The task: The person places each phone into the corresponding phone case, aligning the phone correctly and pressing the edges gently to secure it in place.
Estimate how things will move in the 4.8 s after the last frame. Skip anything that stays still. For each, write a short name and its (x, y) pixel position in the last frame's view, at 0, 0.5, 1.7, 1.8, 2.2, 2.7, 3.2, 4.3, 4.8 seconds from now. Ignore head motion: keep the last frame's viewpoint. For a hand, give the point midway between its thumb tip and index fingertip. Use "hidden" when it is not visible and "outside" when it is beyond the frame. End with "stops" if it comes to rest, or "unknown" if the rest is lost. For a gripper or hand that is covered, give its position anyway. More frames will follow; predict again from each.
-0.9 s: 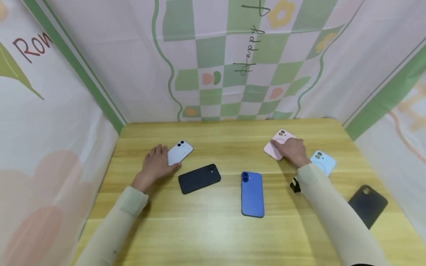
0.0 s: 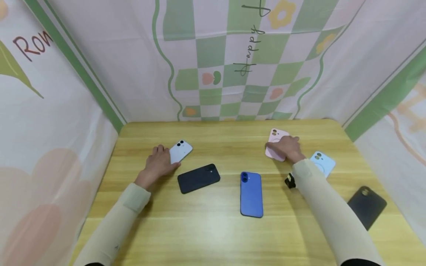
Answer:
white phone: (178, 154) (178, 154) (176, 154) (176, 153) (172, 150) (180, 144) (191, 144) (215, 149) (217, 152)
pink phone case: (278, 145) (277, 146) (273, 141) (273, 140) (272, 137) (265, 132) (253, 128) (230, 131) (224, 138)
left hand: (182, 158) (182, 157) (182, 155) (182, 153) (180, 148) (187, 142) (199, 140) (221, 142) (220, 139)
right hand: (284, 146) (285, 145) (285, 137) (285, 136) (283, 134) (274, 128) (261, 125) (239, 126) (231, 133)

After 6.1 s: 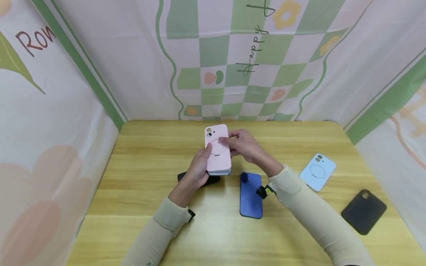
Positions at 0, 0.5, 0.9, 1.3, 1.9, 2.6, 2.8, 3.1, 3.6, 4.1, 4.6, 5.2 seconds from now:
white phone: (218, 152) (219, 153) (223, 158) (224, 159) (224, 159) (223, 158) (222, 157) (222, 157) (223, 159) (223, 158) (225, 159) (221, 154)
pink phone case: (218, 148) (219, 150) (223, 155) (224, 156) (224, 159) (223, 158) (222, 157) (222, 157) (223, 159) (223, 158) (225, 159) (221, 154)
left hand: (222, 143) (223, 145) (228, 148) (230, 150) (232, 152) (230, 151) (229, 151) (229, 151) (230, 152) (231, 151) (229, 153) (226, 150)
right hand: (229, 141) (237, 128) (234, 131) (232, 135) (231, 136) (233, 137) (234, 138) (235, 138) (236, 139) (236, 138) (238, 138) (235, 145)

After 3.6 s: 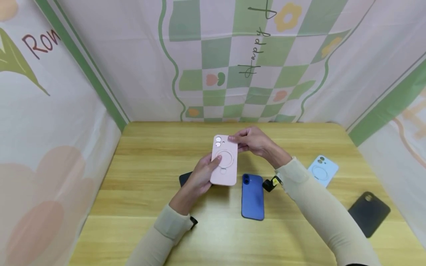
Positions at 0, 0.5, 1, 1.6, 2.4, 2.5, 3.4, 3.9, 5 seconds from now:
white phone: (224, 160) (225, 160) (226, 160) (222, 155) (223, 160) (223, 161) (218, 158) (217, 163) (216, 155)
pink phone case: (224, 160) (225, 160) (226, 160) (222, 155) (223, 160) (223, 161) (218, 158) (217, 163) (216, 155)
left hand: (232, 153) (232, 152) (231, 155) (227, 151) (226, 150) (225, 150) (220, 146) (219, 146) (213, 144)
right hand: (238, 140) (238, 139) (239, 139) (237, 146) (236, 152) (235, 153) (235, 160) (235, 162) (243, 154)

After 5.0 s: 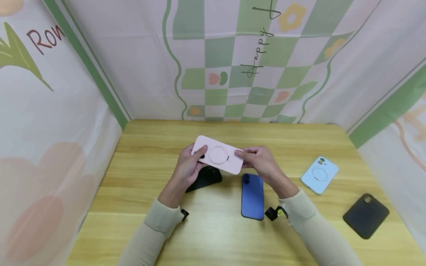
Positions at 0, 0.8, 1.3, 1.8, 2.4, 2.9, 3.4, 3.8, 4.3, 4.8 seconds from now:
white phone: (218, 154) (220, 158) (222, 160) (221, 157) (219, 153) (217, 152) (218, 154) (217, 150) (214, 149) (209, 153)
pink phone case: (218, 154) (220, 158) (222, 160) (221, 157) (219, 153) (217, 152) (218, 154) (217, 150) (214, 149) (209, 153)
left hand: (215, 143) (217, 150) (218, 151) (218, 149) (215, 146) (213, 146) (213, 146) (214, 143) (218, 147) (213, 150)
right hand: (244, 154) (246, 154) (247, 155) (246, 151) (244, 159) (242, 164) (242, 164) (240, 162) (236, 162) (230, 155)

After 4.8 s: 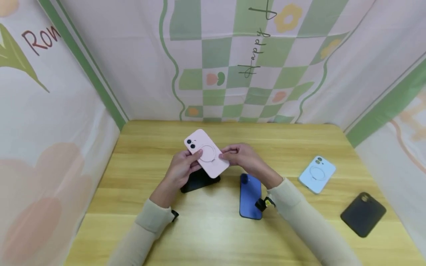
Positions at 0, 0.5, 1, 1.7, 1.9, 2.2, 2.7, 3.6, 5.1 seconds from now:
white phone: (206, 154) (192, 150) (182, 147) (179, 149) stops
pink phone case: (206, 154) (192, 150) (182, 147) (179, 149) stops
left hand: (211, 150) (197, 146) (191, 142) (187, 143) (187, 143) (186, 143) (184, 145) (196, 143) (210, 175)
right hand: (228, 155) (210, 158) (199, 157) (194, 159) (195, 159) (195, 158) (196, 157) (240, 145) (330, 174)

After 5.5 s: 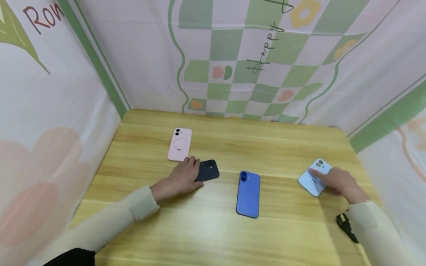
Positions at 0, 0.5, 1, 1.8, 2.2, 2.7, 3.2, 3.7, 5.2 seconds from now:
black phone: (198, 173) (198, 173) (198, 173) (200, 167) (201, 163) (204, 161) (210, 163) (216, 163) (218, 163)
light blue phone case: (316, 177) (314, 174) (310, 168) (301, 160) (297, 154) (278, 147) (257, 146) (239, 148) (218, 155)
left hand: (211, 172) (208, 174) (211, 175) (212, 164) (212, 159) (215, 154) (220, 155) (225, 153) (225, 147)
right hand: (329, 177) (323, 175) (323, 165) (315, 155) (306, 150) (287, 142) (265, 141) (248, 142) (229, 149)

